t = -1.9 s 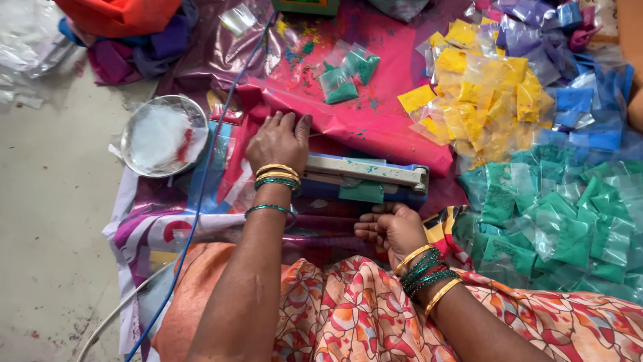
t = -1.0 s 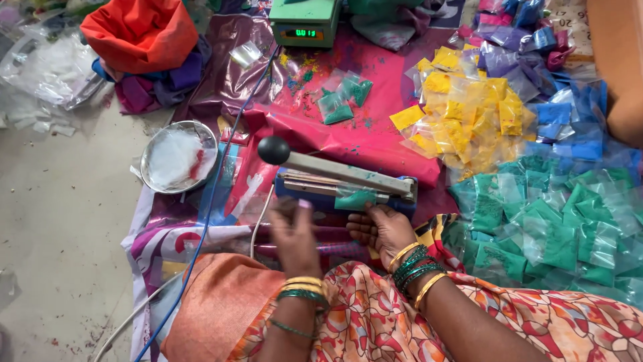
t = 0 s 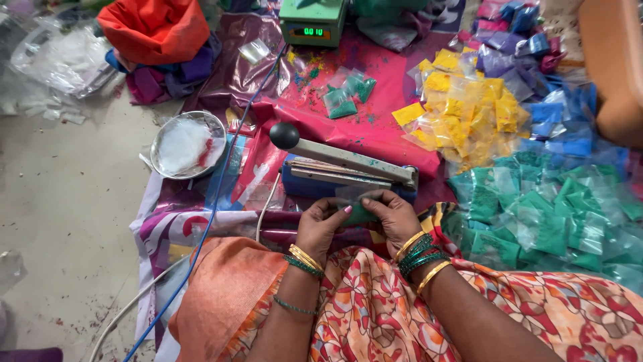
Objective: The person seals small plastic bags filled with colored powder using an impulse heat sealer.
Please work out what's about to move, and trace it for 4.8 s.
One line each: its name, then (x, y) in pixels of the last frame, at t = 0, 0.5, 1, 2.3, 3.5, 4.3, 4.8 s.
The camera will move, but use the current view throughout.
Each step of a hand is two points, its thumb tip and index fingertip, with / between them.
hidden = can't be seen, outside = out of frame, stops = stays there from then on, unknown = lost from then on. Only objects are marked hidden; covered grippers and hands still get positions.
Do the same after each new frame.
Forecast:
small bag of green powder: (360, 208) (363, 238) (360, 223) (361, 223) hidden hidden hidden
small bag of green powder: hidden hidden hidden hidden (354, 97) (373, 209) (369, 224)
left hand: (348, 211)/(346, 204) (351, 229)/(351, 229) (340, 225)/(342, 225) (345, 224)/(345, 227) (371, 254)/(363, 263) (351, 223)/(367, 193) (355, 221)/(355, 221)
right hand: (367, 201)/(366, 198) (376, 225)/(375, 224) (375, 228)/(376, 230) (379, 219)/(379, 219) (366, 99)/(356, 75) (395, 211)/(395, 209) (392, 223)/(387, 204)

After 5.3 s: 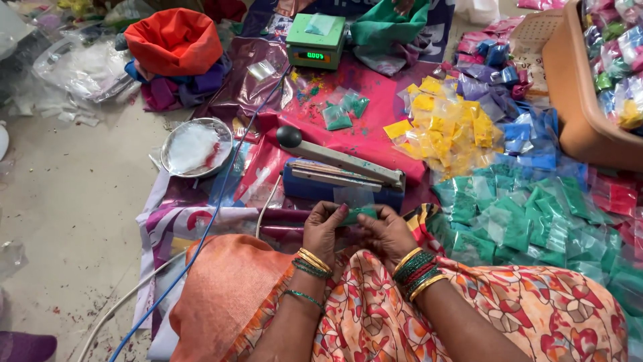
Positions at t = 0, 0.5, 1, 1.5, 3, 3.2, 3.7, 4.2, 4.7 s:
small bag of green powder: (357, 209) (338, 202) (335, 193) (346, 187) (350, 190) (350, 189) (341, 196) (340, 226) (346, 221)
left hand: (343, 207)/(339, 210) (325, 200)/(320, 200) (310, 194)/(285, 188) (313, 106)/(283, 95) (280, 160)/(273, 163) (325, 188)/(323, 189) (327, 195)/(323, 192) (334, 217)/(334, 217) (332, 219)/(331, 218)
right hand: (367, 215)/(366, 210) (342, 209)/(340, 204) (335, 200)/(334, 196) (345, 189)/(345, 187) (356, 192)/(353, 196) (360, 191)/(354, 194) (356, 192)/(354, 192) (348, 212)/(348, 213) (357, 227)/(355, 223)

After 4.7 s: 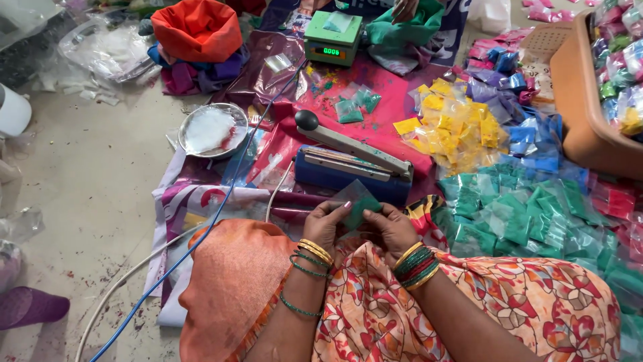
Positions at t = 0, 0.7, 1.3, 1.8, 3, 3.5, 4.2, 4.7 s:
small bag of green powder: (358, 206) (373, 206) (370, 203) (374, 203) hidden hidden hidden hidden
small bag of green powder: (368, 99) (368, 99) (368, 99) (368, 99) (368, 99) (368, 99) (376, 118) (359, 131)
left hand: (344, 203)/(343, 203) (359, 207)/(357, 209) (357, 209)/(355, 209) (361, 212)/(358, 210) (338, 198)/(336, 198) (333, 200)/(334, 204) (341, 203)/(339, 207) (344, 206)/(342, 209)
right hand: (368, 212)/(366, 209) (389, 195)/(387, 200) (381, 204)/(381, 199) (386, 199)/(387, 199) (456, 169)/(470, 167) (360, 105)/(348, 84) (373, 106)/(370, 105) (353, 119)/(347, 115)

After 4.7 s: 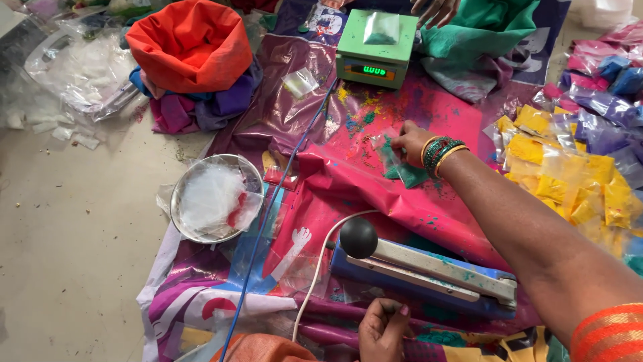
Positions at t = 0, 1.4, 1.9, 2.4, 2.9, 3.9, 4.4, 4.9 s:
small bag of green powder: (396, 163) outside (458, 337) (445, 311) (424, 292) outside outside outside
small bag of green powder: (413, 175) outside (465, 347) (451, 334) (454, 335) hidden hidden hidden
left hand: (405, 308)/(402, 310) (386, 290)/(387, 294) (416, 320)/(404, 300) (408, 306)/(423, 282) (395, 283)/(398, 282) outside outside/(454, 358) outside/(456, 333)
right hand: (404, 158)/(395, 152) outside/(521, 341) (471, 340)/(463, 331) (474, 331)/(462, 319) (478, 344)/(476, 329) outside outside outside

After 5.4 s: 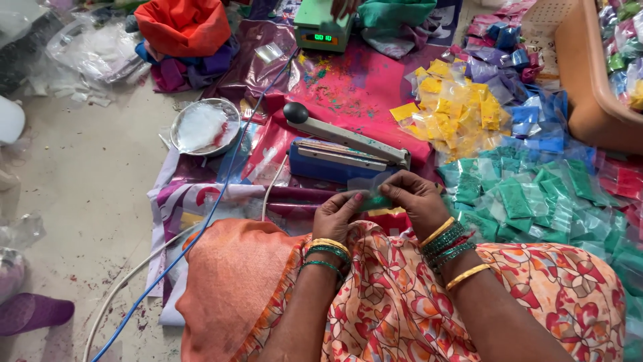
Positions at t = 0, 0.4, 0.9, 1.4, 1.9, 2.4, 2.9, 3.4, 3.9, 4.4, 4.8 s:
small bag of green powder: (369, 195) (364, 192) (351, 178) (346, 166) (354, 164) (355, 164) (356, 169) (356, 170) (357, 169) (356, 172) (354, 202)
left hand: (358, 195)/(362, 193) (350, 187)/(355, 188) (323, 181)/(299, 177) (307, 139)/(284, 126) (328, 91)/(302, 83) (322, 114)/(298, 96) (320, 112)/(298, 97) (322, 94)/(294, 76) (333, 165)/(335, 171) (342, 175)/(340, 173) (346, 197)/(346, 194)
right hand: (386, 188)/(385, 190) (377, 200)/(374, 193) (357, 184)/(353, 182) (348, 171)/(345, 170) (355, 165)/(355, 164) (355, 165)/(353, 168) (356, 188)/(362, 182) (355, 184)/(361, 178) (368, 168)/(362, 169) (364, 167)/(362, 165) (363, 193)/(360, 194)

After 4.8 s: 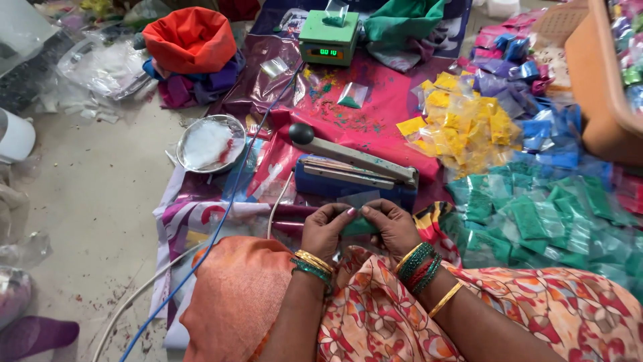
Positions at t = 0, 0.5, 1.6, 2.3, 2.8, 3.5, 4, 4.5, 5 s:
small bag of green powder: (359, 218) (371, 217) (374, 209) (373, 217) (375, 214) (373, 220) hidden hidden hidden
left hand: (351, 213)/(351, 210) (356, 223)/(357, 222) (347, 213)/(355, 217) (366, 224)/(366, 221) (365, 225)/(361, 221) (358, 219)/(358, 219) (351, 210)/(343, 204) (362, 223)/(357, 234) (359, 226)/(367, 227)
right hand: (368, 209)/(365, 210) (384, 225)/(381, 219) (388, 218)/(386, 212) (382, 227)/(380, 216) (383, 229)/(382, 218) (389, 213)/(384, 215) (543, 185)/(573, 164) (377, 127)/(380, 118) (364, 107)/(367, 106)

